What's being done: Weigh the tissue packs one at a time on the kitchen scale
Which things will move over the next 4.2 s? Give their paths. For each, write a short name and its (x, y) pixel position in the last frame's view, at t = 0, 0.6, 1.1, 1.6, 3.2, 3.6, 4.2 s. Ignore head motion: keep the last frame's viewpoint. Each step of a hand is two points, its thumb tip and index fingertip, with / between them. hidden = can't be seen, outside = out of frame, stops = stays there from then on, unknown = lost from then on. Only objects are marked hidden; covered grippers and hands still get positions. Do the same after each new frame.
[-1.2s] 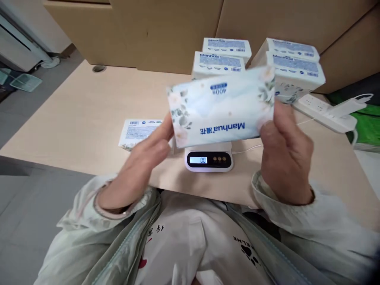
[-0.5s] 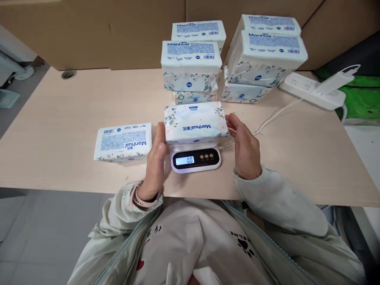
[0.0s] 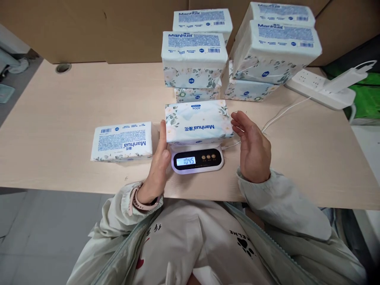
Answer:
floral Manhua tissue pack: (198, 123) (198, 123) (198, 123) (196, 119) (125, 50) stops
floral Manhua tissue pack: (194, 59) (194, 59) (194, 59) (194, 59) (194, 59) (195, 92) (194, 117)
left hand: (164, 150)/(164, 118) (158, 150)/(161, 117) (159, 149)/(163, 117) (163, 160)/(160, 113) (138, 53)/(143, 43) (144, 130)/(171, 96) (138, 146)/(146, 116)
right hand: (251, 124)/(236, 112) (252, 124)/(234, 111) (251, 125)/(233, 112) (231, 139)/(227, 113) (234, 59)/(225, 49) (242, 113)/(223, 83) (270, 120)/(251, 104)

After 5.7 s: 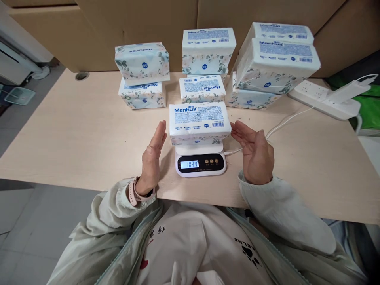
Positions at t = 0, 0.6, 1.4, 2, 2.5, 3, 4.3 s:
floral Manhua tissue pack: (199, 123) (199, 123) (192, 124) (130, 115) (134, 123) stops
floral Manhua tissue pack: (202, 89) (202, 89) (202, 89) (202, 89) (202, 89) (199, 83) (119, 95)
left hand: (149, 150)/(162, 123) (153, 145)/(165, 133) (158, 143)/(166, 122) (133, 122)/(107, 108) (159, 95)/(170, 86) (152, 84)/(182, 87) (149, 141)/(165, 121)
right hand: (263, 127)/(234, 122) (261, 127)/(232, 126) (226, 132)/(216, 120) (151, 120)/(148, 119) (224, 88)/(226, 78) (235, 100)/(225, 81) (256, 136)/(241, 123)

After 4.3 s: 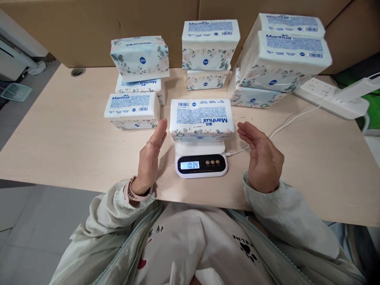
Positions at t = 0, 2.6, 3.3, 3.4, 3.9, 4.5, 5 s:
floral Manhua tissue pack: (210, 44) (218, 61) (201, 123) stops
left hand: (147, 143)/(164, 121) (187, 99)/(195, 73) (154, 147)/(158, 122) (149, 146)/(156, 123) (149, 149)/(163, 125) stops
right hand: (261, 138)/(245, 124) (248, 69)/(245, 42) (256, 141)/(247, 118) (259, 138)/(248, 119) (257, 139)/(242, 123) stops

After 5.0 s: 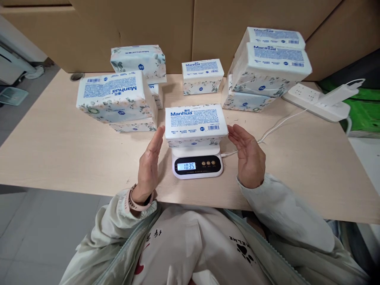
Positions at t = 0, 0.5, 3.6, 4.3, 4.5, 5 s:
floral Manhua tissue pack: (202, 77) (202, 77) (202, 74) (196, 127) stops
left hand: (148, 149)/(161, 128) (147, 150)/(161, 129) (184, 64)/(197, 71) (159, 154)/(159, 128) (157, 156)/(159, 125) (157, 157)/(164, 126)

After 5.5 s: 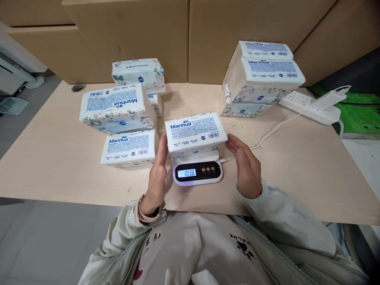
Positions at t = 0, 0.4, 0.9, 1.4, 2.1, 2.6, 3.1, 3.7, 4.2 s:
floral Manhua tissue pack: (195, 134) (195, 134) (195, 134) (196, 134) (113, 137) stops
floral Manhua tissue pack: (268, 80) (268, 80) (268, 80) (268, 80) (268, 80) (268, 80) (213, 118) (196, 136) (196, 136)
left hand: (160, 166)/(165, 135) (162, 165)/(166, 134) (167, 163)/(165, 135) (172, 167)/(169, 134) (118, 165)/(64, 147) (221, 97)/(234, 67) (194, 149)/(194, 107) (161, 168)/(161, 139) (160, 168)/(162, 139)
right hand: (237, 150)/(227, 134) (238, 150)/(228, 134) (236, 150)/(232, 129) (227, 156)/(222, 129) (154, 165)/(146, 131) unknown

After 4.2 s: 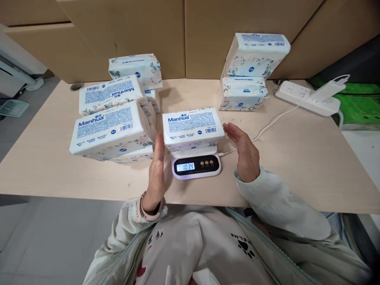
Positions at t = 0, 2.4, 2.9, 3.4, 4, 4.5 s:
floral Manhua tissue pack: (193, 129) (189, 96) (188, 92) stops
floral Manhua tissue pack: (243, 93) (243, 93) (243, 93) (228, 96) (194, 126) (194, 126)
left hand: (158, 161)/(159, 133) (182, 99)/(176, 89) (217, 75)/(220, 81) (196, 107)/(209, 89) (158, 150)/(160, 130) (154, 153)/(163, 132)
right hand: (240, 140)/(227, 124) (198, 105)/(198, 89) (293, 79)/(283, 81) (264, 109)/(254, 93) (236, 140)/(230, 120) (235, 138)/(228, 122)

